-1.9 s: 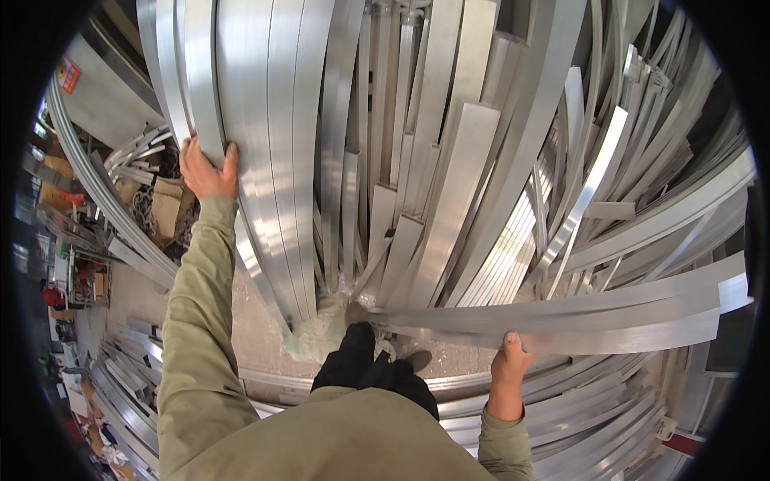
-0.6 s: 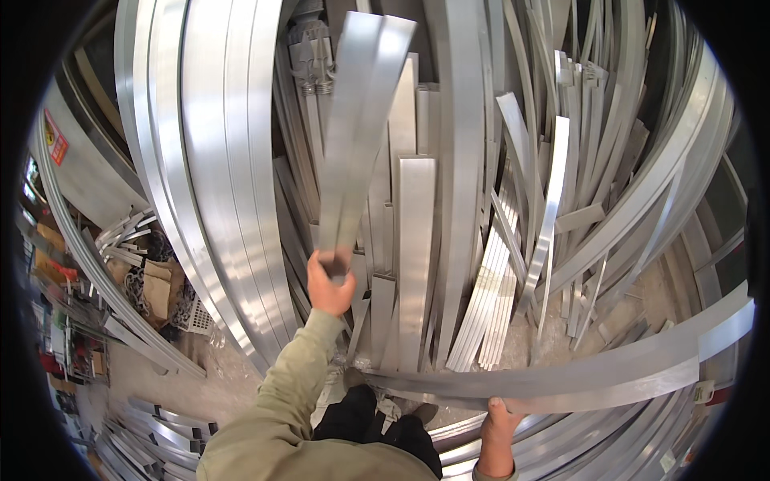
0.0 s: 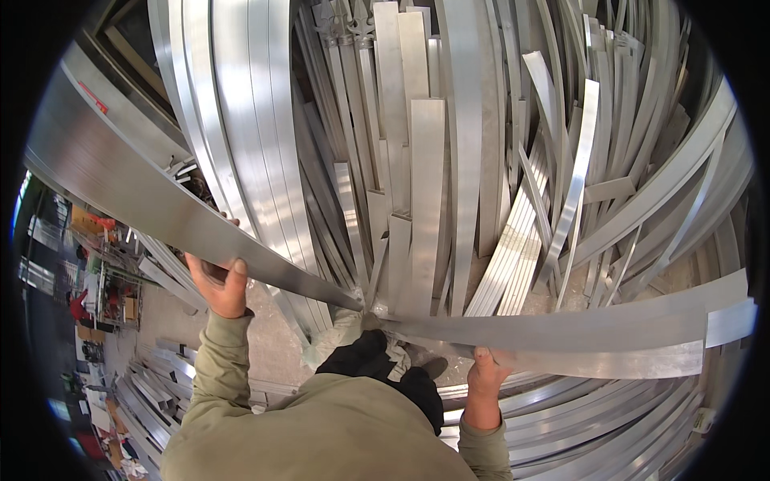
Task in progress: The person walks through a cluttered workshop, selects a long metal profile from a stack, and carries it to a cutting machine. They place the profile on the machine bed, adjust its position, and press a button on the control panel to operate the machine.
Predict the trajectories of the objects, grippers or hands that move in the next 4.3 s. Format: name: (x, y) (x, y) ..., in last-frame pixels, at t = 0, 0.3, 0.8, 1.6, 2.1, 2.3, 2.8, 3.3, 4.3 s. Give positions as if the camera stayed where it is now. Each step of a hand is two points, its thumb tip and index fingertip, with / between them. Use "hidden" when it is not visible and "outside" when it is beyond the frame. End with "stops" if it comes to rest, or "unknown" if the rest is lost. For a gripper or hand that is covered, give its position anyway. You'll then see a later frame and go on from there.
pair of rectangular aluminum tubes: (541, 343) (551, 338) (515, 329) (237, 202) (220, 265) (227, 285) (156, 288) (179, 234) (301, 358)
single rectangular aluminum tube: (211, 238) (201, 255) (218, 232) (228, 128) (236, 208) (245, 221) (183, 211) (243, 128) (323, 326)
left hand: (242, 261)/(207, 221) (235, 283)/(198, 241) (264, 280)/(242, 244) (283, 262)/(295, 227) (301, 309)/(322, 276) (317, 322)/(339, 288) (239, 351)/(265, 284) (260, 297)/(302, 260) (145, 299)/(160, 265)
right hand: (479, 348)/(495, 326) (477, 349)/(495, 323) (408, 349)/(425, 315) (262, 302)/(284, 214) (280, 347)/(291, 255) (295, 360)/(309, 269) (287, 400)/(289, 286) (308, 416)/(356, 293) (419, 391)/(440, 355)

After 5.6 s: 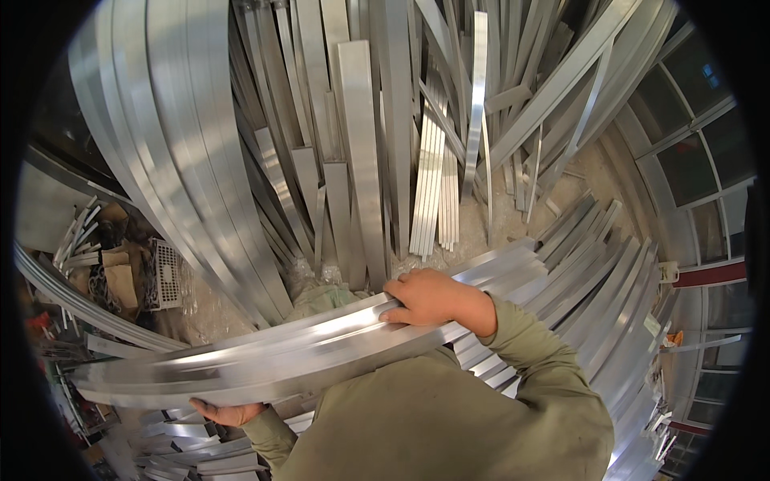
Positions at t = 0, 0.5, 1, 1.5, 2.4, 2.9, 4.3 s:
pair of rectangular aluminum tubes: (307, 364) (227, 406) (236, 428) (300, 425) outside outside outside
single rectangular aluminum tube: (301, 334) (209, 378) (214, 412) (272, 406) outside outside outside
left hand: (196, 404)/(193, 376) (155, 463)/(137, 443) (149, 477)/(126, 458) outside unknown
right hand: (385, 320)/(396, 294) (309, 338)/(299, 309) (322, 358)/(312, 338) (378, 321)/(363, 304) (407, 309)/(395, 299) (388, 320)/(382, 311) (344, 337)/(332, 331)

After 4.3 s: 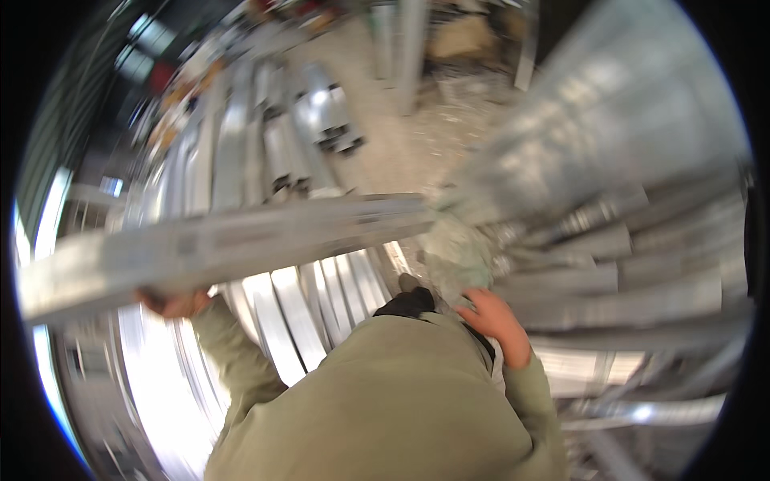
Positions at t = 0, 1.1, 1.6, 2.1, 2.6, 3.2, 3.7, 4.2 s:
pair of rectangular aluminum tubes: (205, 255) (217, 174) (210, 124) (218, 100) (227, 47) (228, 28) (238, 22) (245, 17)
single rectangular aluminum tube: (205, 225) (213, 157) (210, 113) (214, 95) (217, 45) (220, 28) (229, 21) (236, 18)
left hand: (140, 295)/(134, 271) (187, 190)/(184, 180) (190, 137)/(188, 135) (190, 111)/(185, 113) (208, 48)/(199, 51) (227, 22)/(225, 23) (244, 13)/(239, 13) (248, 12)/(244, 11)
right hand: (457, 308)/(462, 294) (444, 168)/(449, 160) (466, 173)/(477, 177) (403, 82)/(413, 85) (355, 45)/(360, 46) (312, 29)/(314, 30) (311, 20)/(314, 22) (303, 11)/(306, 12)

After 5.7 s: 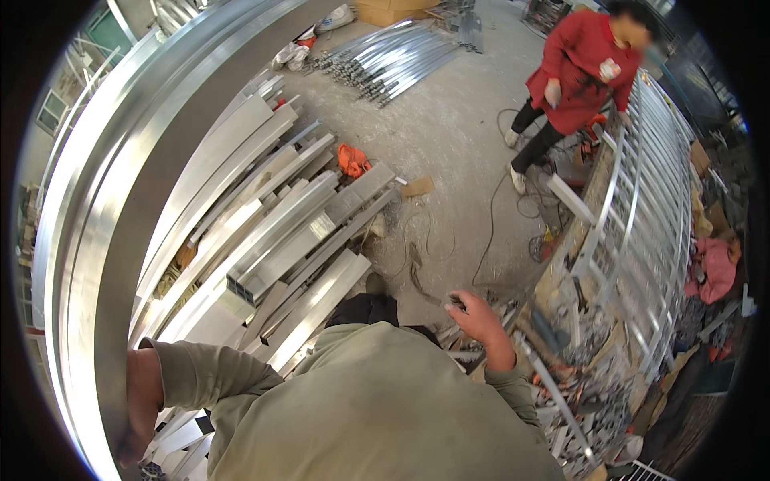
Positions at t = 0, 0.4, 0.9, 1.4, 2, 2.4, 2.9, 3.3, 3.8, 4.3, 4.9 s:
pair of rectangular aluminum tubes: (120, 216) (188, 73) outside outside outside outside (176, 4) (169, 7) (158, 8) (144, 14) (140, 14)
single rectangular aluminum tube: (82, 202) (160, 56) outside outside outside outside (169, 3) (164, 6) (154, 7) (140, 13) (137, 13)
left hand: (116, 461)/(84, 433) (83, 211)/(68, 195) outside outside outside outside outside outside outside outside (150, 2)/(145, 2)
right hand: (449, 308)/(454, 294) (466, 183)/(466, 180) (464, 74)/(462, 75) (438, 54)/(440, 58) (382, 32)/(387, 37) (313, 6)/(316, 8) (290, 2)/(295, 4) (261, 7)/(264, 8) (227, 6)/(229, 7) (224, 7)/(228, 7) (203, 11)/(206, 12)

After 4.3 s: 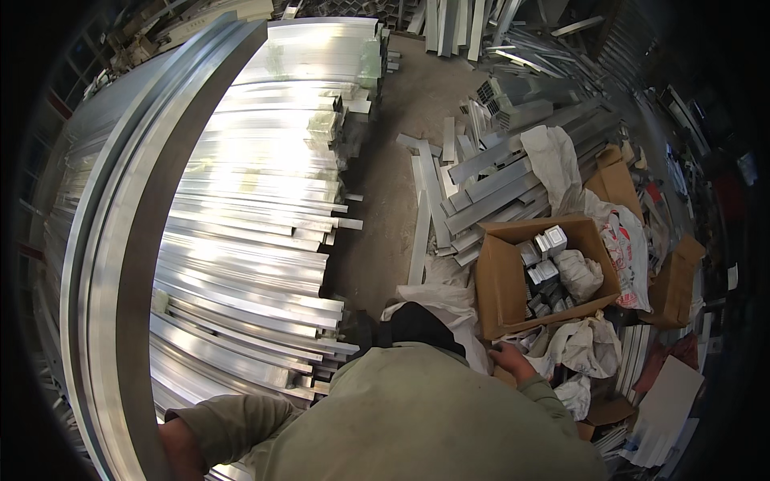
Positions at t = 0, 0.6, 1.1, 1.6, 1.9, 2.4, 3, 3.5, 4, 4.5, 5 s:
pair of rectangular aluminum tubes: (132, 222) outside outside outside outside outside outside outside outside outside outside
single rectangular aluminum tube: (93, 212) outside outside outside outside outside outside outside outside outside outside
right hand: (488, 352)/(492, 349) (479, 184)/(481, 187) (469, 93)/(472, 98) (476, 66)/(479, 72) (474, 33)/(476, 36) (450, 1)/(451, 4) outside outside outside outside outside

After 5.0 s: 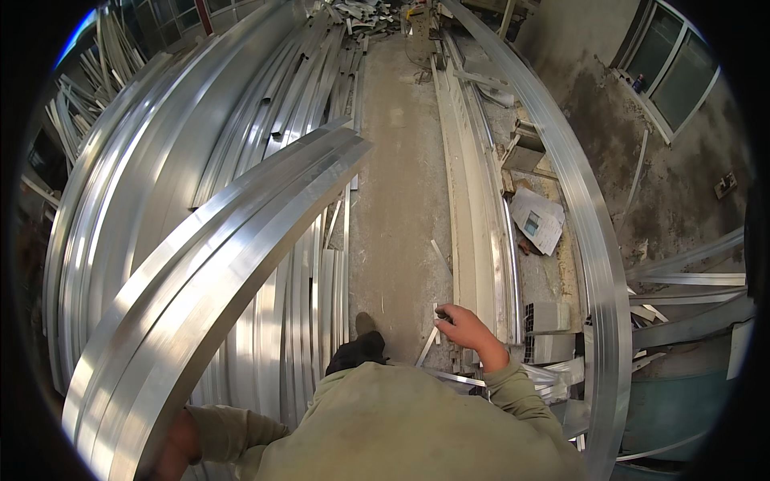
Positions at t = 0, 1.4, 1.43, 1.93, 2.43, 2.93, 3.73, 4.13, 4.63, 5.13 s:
pair of rectangular aluminum tubes: (192, 307) outside outside outside outside outside outside outside outside outside
single rectangular aluminum tube: (159, 274) outside outside outside outside outside outside outside outside (456, 2)
left hand: outside/(103, 460) outside outside outside outside outside outside outside outside outside
right hand: (436, 324)/(437, 311) (401, 14)/(405, 15) (402, 13)/(405, 14) outside/(410, 4) outside outside outside outside outside (453, 1)/outside

